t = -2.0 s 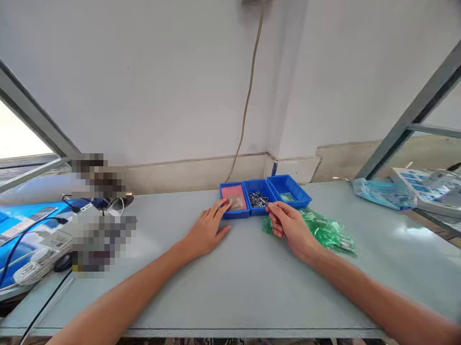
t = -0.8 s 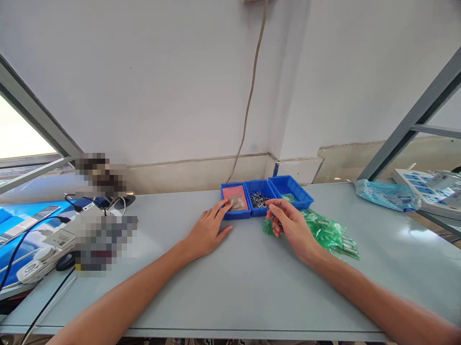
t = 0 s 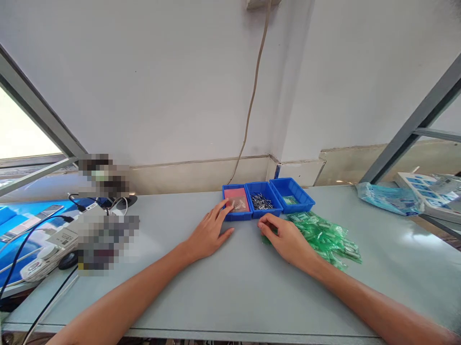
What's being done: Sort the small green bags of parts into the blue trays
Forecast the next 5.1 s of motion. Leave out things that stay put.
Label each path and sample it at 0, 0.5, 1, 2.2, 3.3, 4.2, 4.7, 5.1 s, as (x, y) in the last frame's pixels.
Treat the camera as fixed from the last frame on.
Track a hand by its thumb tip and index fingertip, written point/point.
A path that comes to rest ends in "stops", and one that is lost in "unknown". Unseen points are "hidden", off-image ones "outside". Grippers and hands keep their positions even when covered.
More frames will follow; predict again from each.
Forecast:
small green bag of parts: (267, 236) (265, 235) (260, 235) (243, 236) (244, 234) (247, 232) (249, 235) (246, 232)
left hand: (233, 229)/(235, 206) (233, 231)/(238, 224) (237, 238)/(240, 234) (244, 242)/(237, 244) (243, 240)/(234, 243) (239, 238)/(239, 238) (238, 241)/(246, 239) (238, 238)/(242, 235)
right hand: (259, 223)/(261, 230) (257, 234)/(256, 233) (254, 239)/(251, 233) (249, 238)/(249, 236) (251, 235)/(253, 238) (254, 227)/(257, 231) (252, 229)/(253, 232) (253, 229)/(250, 232)

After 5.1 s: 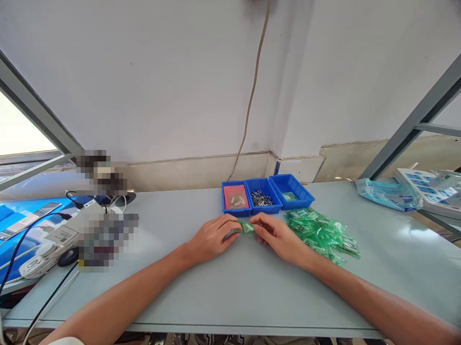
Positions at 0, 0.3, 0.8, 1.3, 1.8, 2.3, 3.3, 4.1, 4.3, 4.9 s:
small green bag of parts: (246, 228) (245, 227) (246, 229) (243, 233) (245, 237) (248, 237) (246, 229) stops

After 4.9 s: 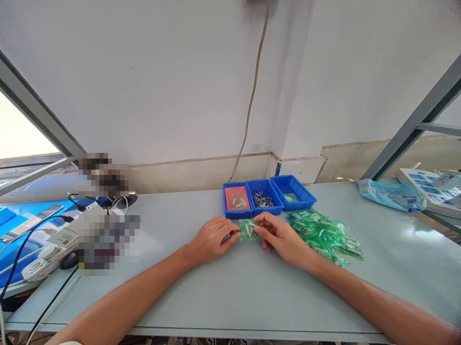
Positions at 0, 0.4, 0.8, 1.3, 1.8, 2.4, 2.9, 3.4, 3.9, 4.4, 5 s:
left hand: (239, 234)/(238, 235) (239, 235)/(239, 234) (242, 239)/(238, 234) (242, 231)/(238, 236) (247, 241)/(242, 236) (245, 236)/(240, 241) (242, 231)/(238, 235) (243, 235)/(237, 239) (243, 235)/(237, 241) (243, 231)/(237, 236) (238, 232)/(245, 233)
right hand: (253, 225)/(254, 227) (254, 225)/(254, 222) (253, 227)/(255, 228) (249, 234)/(255, 239) (249, 237)/(253, 242) (248, 238)/(253, 243) (252, 230)/(257, 236) (250, 232)/(253, 236) (250, 235)/(255, 238) (251, 229)/(256, 234) (259, 222)/(256, 225)

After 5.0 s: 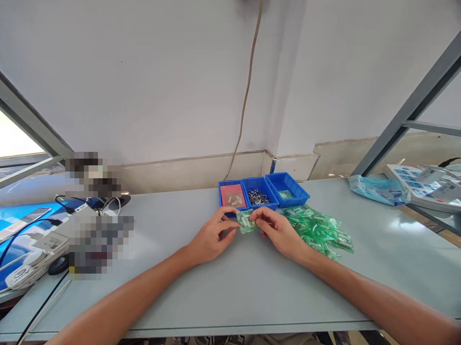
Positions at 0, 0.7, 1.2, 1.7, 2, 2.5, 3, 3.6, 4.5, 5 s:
small green bag of parts: (246, 222) (245, 220) (243, 226) (242, 228) (245, 224) (272, 194) (284, 193) stops
left hand: (234, 230)/(241, 231) (231, 230)/(247, 222) (234, 229)/(238, 227) (236, 224)/(235, 235) (234, 224)/(238, 218) (234, 227)/(239, 219) (234, 228)/(240, 221) (235, 230)/(240, 223) (236, 230)/(241, 225) (236, 231)/(241, 228)
right hand: (255, 219)/(252, 222) (252, 218)/(248, 218) (250, 224)/(246, 221) (247, 229)/(249, 233) (250, 222)/(248, 218) (279, 195)/(274, 184) (294, 193)/(290, 182) (298, 195)/(291, 187) (283, 196)/(286, 201) (286, 214)/(291, 211)

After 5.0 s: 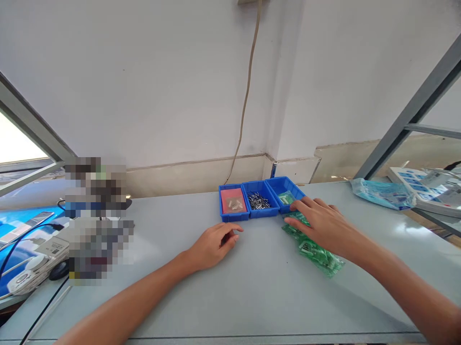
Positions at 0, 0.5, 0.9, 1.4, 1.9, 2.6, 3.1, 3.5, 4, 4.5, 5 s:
pile of small green bags: (313, 242) (307, 243) (275, 251) (256, 247) stops
right hand: (287, 218)/(292, 216) (293, 250)/(287, 226) (268, 265)/(254, 243) (241, 243)/(237, 240) (250, 229)/(244, 228) (251, 230)/(246, 229) (251, 230)/(246, 229) (252, 229)/(249, 227) (253, 230)/(248, 228) (253, 229)/(244, 227) (254, 228)/(245, 225)

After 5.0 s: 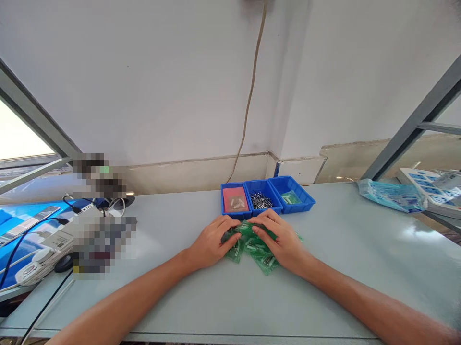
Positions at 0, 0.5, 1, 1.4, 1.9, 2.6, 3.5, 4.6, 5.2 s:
left hand: (239, 235)/(242, 229) (240, 238)/(244, 231) (243, 243)/(241, 232) (244, 246)/(244, 220) (245, 248)/(243, 220) (232, 232)/(240, 231) (234, 233)/(238, 233) (234, 233)/(236, 232) (235, 235)/(238, 228)
right hand: (256, 227)/(247, 224) (265, 218)/(258, 219) (253, 231)/(250, 229) (251, 230)/(256, 231) (255, 227)/(250, 231) (249, 239)/(248, 240) (255, 225)/(255, 231) (257, 227)/(251, 228) (256, 231)/(253, 229)

